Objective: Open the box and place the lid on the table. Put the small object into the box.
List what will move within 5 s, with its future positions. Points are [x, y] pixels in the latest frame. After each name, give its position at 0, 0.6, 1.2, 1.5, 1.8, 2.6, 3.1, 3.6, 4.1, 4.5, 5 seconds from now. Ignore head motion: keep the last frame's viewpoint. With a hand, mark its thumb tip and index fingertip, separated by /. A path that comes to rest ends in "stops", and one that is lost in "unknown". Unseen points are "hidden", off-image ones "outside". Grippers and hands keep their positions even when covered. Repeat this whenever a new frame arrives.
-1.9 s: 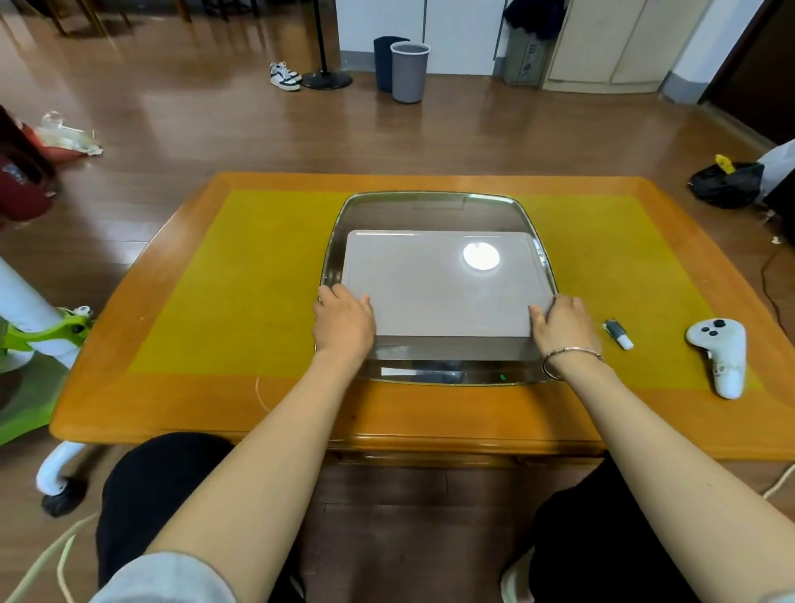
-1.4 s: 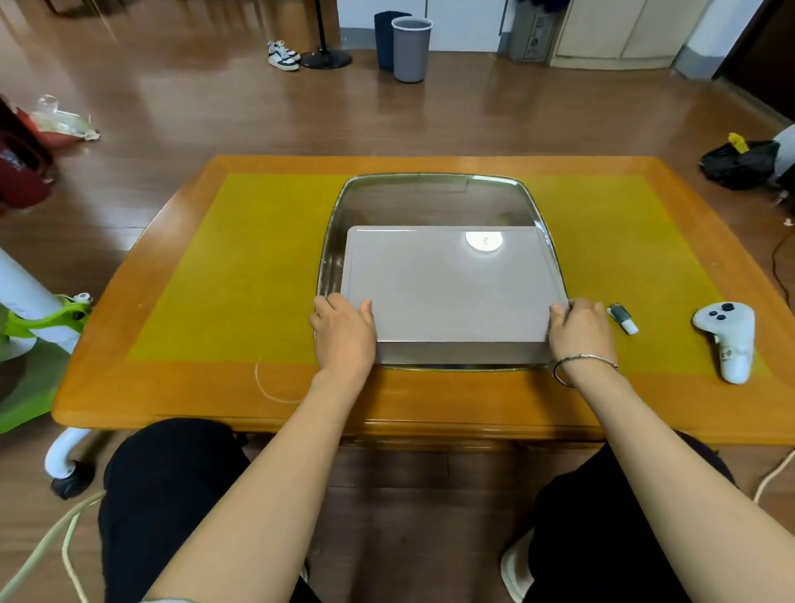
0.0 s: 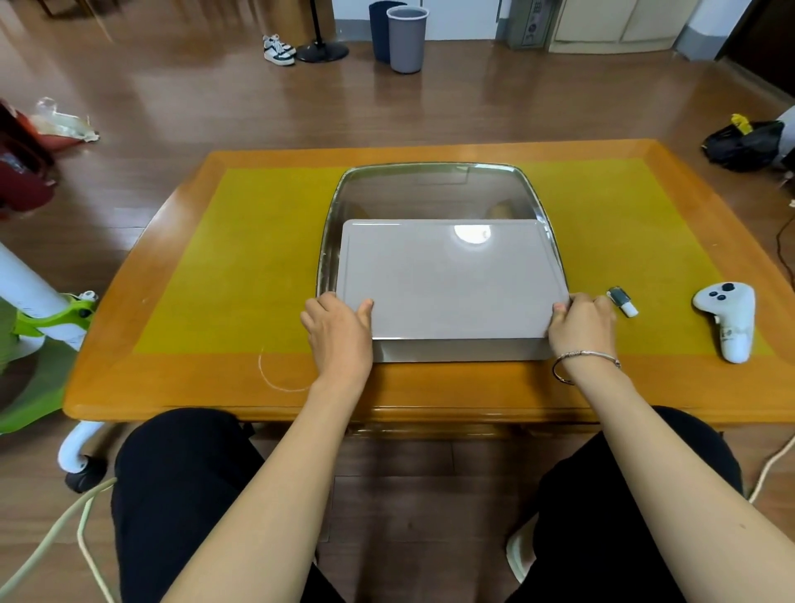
gray box lid: [450, 277] [456, 255] [450, 141] [390, 147] [368, 207] [237, 217] [252, 287] [261, 299] [249, 297] [223, 288] [221, 296]
gray storage box: [453, 349] [446, 293] stops
black pen: hidden hidden hidden hidden hidden hidden hidden hidden [416, 311] [413, 278] [409, 280]
left hand: [368, 297]/[329, 296] [375, 296]/[325, 277] [354, 232]/[334, 215] [265, 111]/[316, 141] [283, 207]/[298, 208] [135, 254]/[140, 242] [167, 305]/[171, 303] [194, 327]/[182, 317] [316, 327]/[297, 306] [279, 318]/[268, 296] [276, 330]/[267, 309]
right hand: [562, 304]/[572, 306] [556, 288]/[575, 286] [542, 171]/[560, 161] [473, 192]/[464, 180] [424, 248]/[429, 224] [358, 280]/[366, 274] [375, 302]/[389, 288] [377, 307]/[388, 296] [396, 304]/[402, 295] [409, 313]/[415, 300] [412, 308]/[414, 298]

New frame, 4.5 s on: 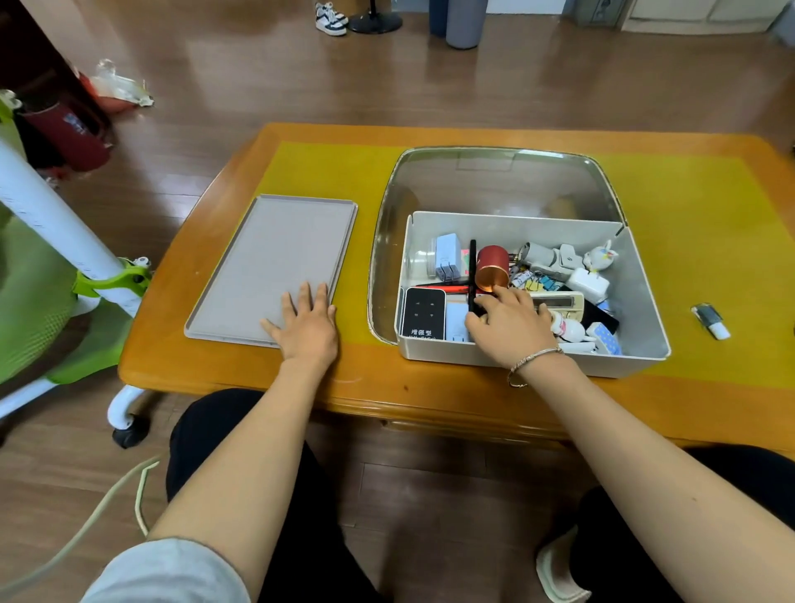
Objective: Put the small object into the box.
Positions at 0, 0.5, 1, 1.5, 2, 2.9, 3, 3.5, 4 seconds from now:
gray storage box: [527, 293] [527, 293] [521, 293] [532, 293] [535, 294] [487, 317] [482, 320] [465, 324] [464, 321]
small dark bottle with white cap: [712, 321] [712, 321] [712, 321] hidden hidden [607, 295] [601, 299] stops
white cube charger: [588, 285] [588, 285] [588, 285] [588, 285] [588, 285] [588, 285] [588, 285] [588, 285] [564, 314]
left hand: [330, 304]/[320, 280] [327, 316]/[318, 293] [410, 265]/[396, 234] [398, 289]/[397, 231] [396, 286]/[397, 230] [359, 296]/[347, 284] [354, 300]/[341, 286] [443, 272]/[431, 241] [560, 330]/[554, 270]
right hand: [471, 313]/[476, 298] [477, 308]/[477, 297] [597, 314]/[602, 290] [689, 333]/[705, 303] [698, 338]/[692, 311] [603, 302]/[601, 284] [597, 306]/[594, 286] [598, 308]/[597, 295] [597, 310]/[597, 296]

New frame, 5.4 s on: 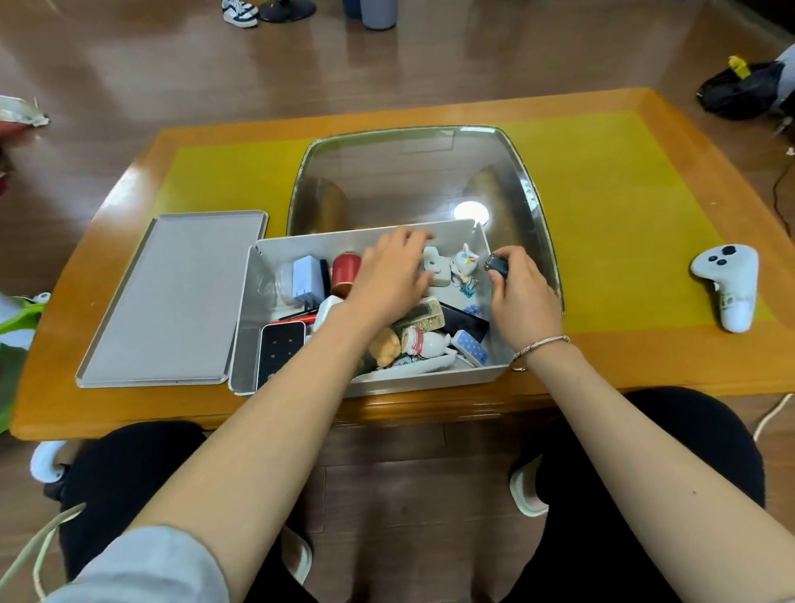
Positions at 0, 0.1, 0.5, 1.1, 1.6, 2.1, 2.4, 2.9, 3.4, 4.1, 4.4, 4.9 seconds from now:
small dark bottle with white cap: [497, 265] [496, 263] [498, 263] [497, 264] [497, 264] [497, 264] [498, 265] [498, 264] [498, 264] [482, 270] [467, 268] [437, 259]
white unicorn figurine: [465, 262] [465, 262] [452, 275] [437, 292] [435, 285] [455, 314] [457, 333] [462, 318] stops
gray plastic gadget: [435, 266] [425, 265] [394, 264] [358, 257] [344, 290] stops
left hand: [429, 268]/[428, 234] [455, 280]/[463, 237] [459, 300]/[462, 259] [417, 276]/[432, 275] [451, 301]/[445, 267] [475, 343]/[467, 313] [473, 353]/[473, 316] [458, 318]/[430, 301] [460, 333]/[440, 286] [452, 276]/[460, 251] [456, 273]/[458, 258] [427, 268]/[416, 268]
right hand: [494, 269]/[497, 259] [495, 268]/[498, 257] [495, 269]/[499, 256] [495, 268]/[499, 255] [495, 269]/[498, 257] [496, 270]/[499, 257] [495, 270]/[499, 257] [496, 269]/[499, 258] [495, 269]/[499, 256] [474, 279]/[480, 259] [465, 276]/[476, 250] [486, 269]/[481, 272]

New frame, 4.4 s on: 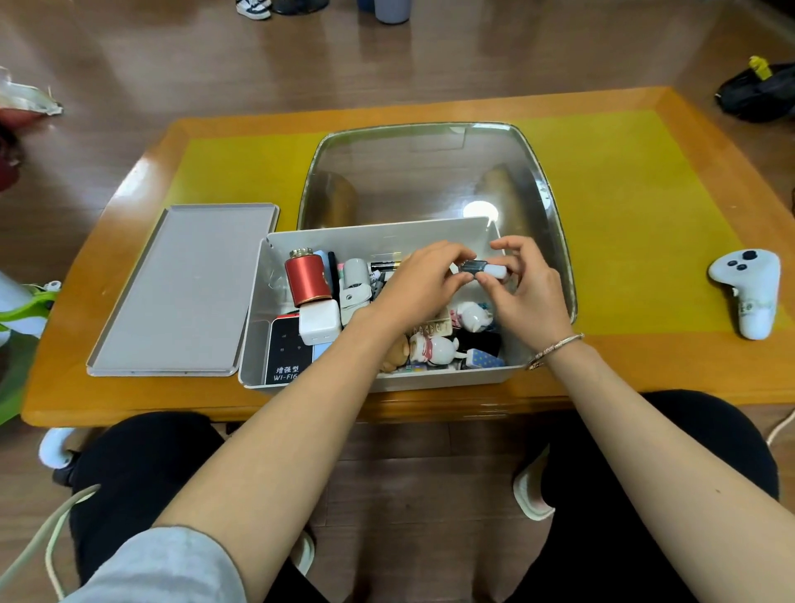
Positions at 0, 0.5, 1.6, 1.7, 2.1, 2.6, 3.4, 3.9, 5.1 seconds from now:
small dark bottle with white cap: [481, 267] [449, 256] [476, 264] [475, 264] [475, 265] [475, 267] stops
white unicorn figurine: [473, 317] [473, 317] [473, 317] [473, 317] [473, 317] [473, 317] [473, 317] [463, 314] [478, 280]
left hand: [469, 271]/[471, 257] [438, 266]/[428, 266] [484, 290]/[478, 271] [486, 291]/[476, 268] [485, 298]/[476, 279] [477, 289]/[475, 269] [276, 305]/[261, 262] [275, 328]/[259, 272] [429, 342]/[475, 326]
right hand: [478, 275]/[491, 249] [500, 268]/[493, 271] [498, 263]/[490, 267] [498, 263]/[490, 267] [497, 261]/[490, 264] [500, 264]/[490, 266] [469, 285]/[462, 267] [459, 314]/[448, 305] [473, 283]/[479, 267]

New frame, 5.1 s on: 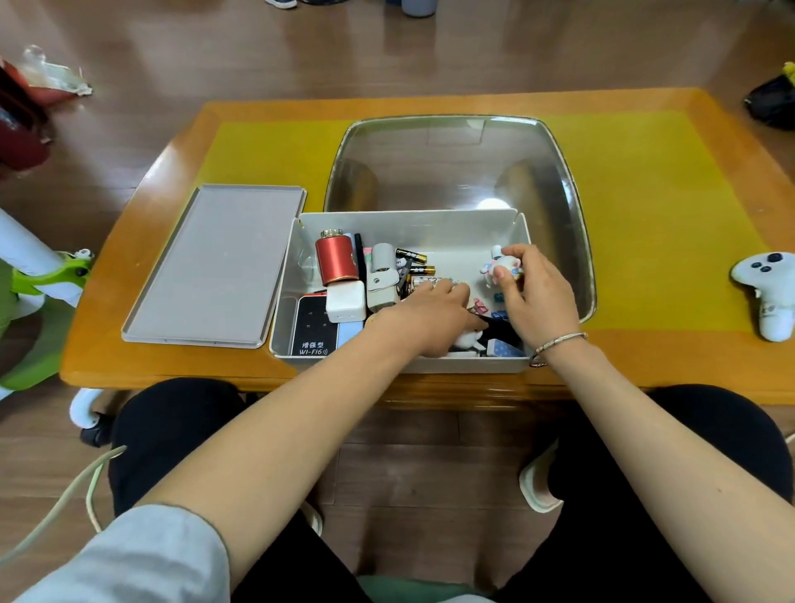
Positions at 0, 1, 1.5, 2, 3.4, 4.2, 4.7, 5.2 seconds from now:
white unicorn figurine: [502, 267] [507, 262] [506, 265] [513, 262] [492, 231] [486, 246] stops
white rabbit figurine with black hat: [467, 338] [458, 256] [459, 273] [474, 262] [442, 223] [436, 221] [442, 223] [459, 230]
left hand: [450, 325]/[496, 313] [468, 275]/[457, 254] [473, 288]/[456, 276] [485, 275]/[468, 266] [451, 236]/[432, 213] [449, 235]/[428, 211] [453, 237]/[436, 214] [467, 248]/[453, 221]
right hand: [498, 269]/[504, 255] [508, 262]/[510, 251] [507, 262]/[510, 250] [514, 259]/[514, 248] [485, 232]/[493, 217] [492, 229]/[490, 222] [494, 231]/[491, 224] [470, 254]/[473, 220]

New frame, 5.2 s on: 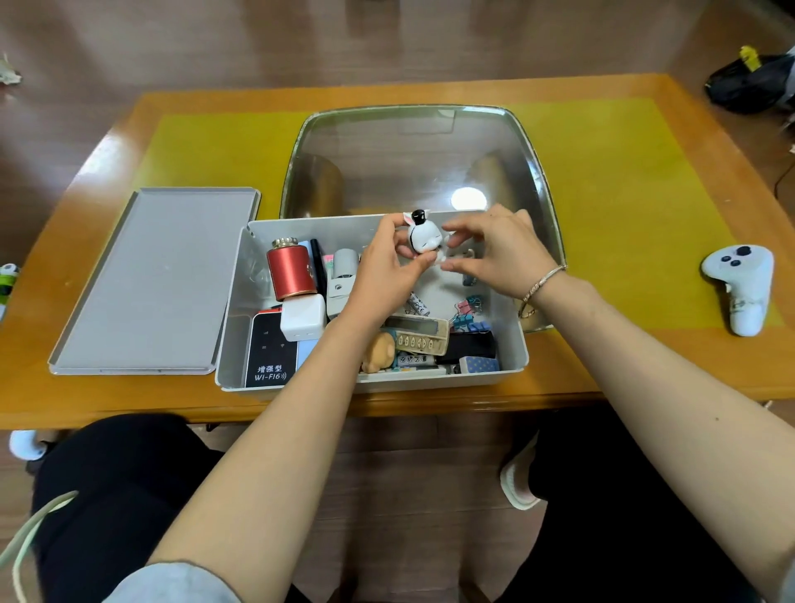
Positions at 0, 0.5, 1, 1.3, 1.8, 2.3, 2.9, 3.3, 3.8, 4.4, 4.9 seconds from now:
white rabbit figurine with black hat: [425, 235] [439, 244] [431, 249] stops
left hand: [434, 255]/[418, 226] [441, 247]/[434, 228] [432, 256]/[421, 235] [422, 257]/[419, 229] [425, 252]/[421, 232] [424, 251]/[418, 236] [422, 251]/[417, 236] [419, 250]/[418, 230] [455, 299]/[453, 279] [469, 307]/[474, 284] [438, 269]/[430, 254]
right hand: [438, 261]/[440, 223] [442, 266]/[443, 237] [471, 229]/[474, 217] [466, 231]/[466, 219] [466, 229]/[462, 224] [460, 238]/[453, 227] [463, 236]/[455, 225] [466, 235]/[460, 219] [489, 231]/[490, 209] [492, 231]/[485, 223] [481, 235]/[480, 219]

